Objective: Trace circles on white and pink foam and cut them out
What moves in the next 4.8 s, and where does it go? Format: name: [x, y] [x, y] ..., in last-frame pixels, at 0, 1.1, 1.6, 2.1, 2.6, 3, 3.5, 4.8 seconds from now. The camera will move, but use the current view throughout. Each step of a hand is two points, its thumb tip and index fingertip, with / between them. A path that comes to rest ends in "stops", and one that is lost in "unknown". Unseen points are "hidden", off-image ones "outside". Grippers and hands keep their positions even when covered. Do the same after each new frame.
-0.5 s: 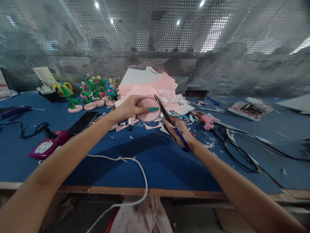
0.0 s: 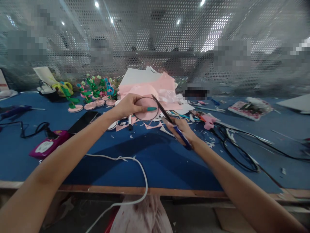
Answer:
pink foam circle: [146, 108] [147, 114] [155, 123] [165, 118] [158, 125] [155, 129] stops
white foam circle with black outline: [112, 125] [112, 125] [112, 125] [112, 125] [109, 123] [152, 126] [149, 119] [143, 116]
left hand: [154, 112]/[149, 108] [153, 126]/[148, 115] [155, 122]/[154, 121] [151, 123]/[151, 116] [113, 126]/[100, 113] [145, 132]/[141, 111] [148, 129]/[141, 108] [149, 122]/[139, 107]
right hand: [163, 122]/[167, 130] [167, 123]/[172, 127] [168, 115]/[168, 116] [162, 116]/[167, 121] [157, 123]/[162, 121] [195, 114]/[214, 109] [171, 114]/[181, 111] [169, 116]/[177, 124]

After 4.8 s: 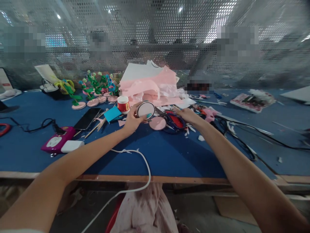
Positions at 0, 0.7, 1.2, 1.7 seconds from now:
white foam circle with black outline: [146, 111] [141, 110] [139, 110] hidden
red utility knife: [172, 113] [172, 113] [187, 108] [165, 108]
left hand: [151, 116]/[141, 102] [146, 112]/[146, 107] [145, 116]/[141, 98] unknown
right hand: [171, 110]/[179, 118] [169, 115]/[176, 118] [189, 113]/[186, 106] [166, 114]/[169, 114]

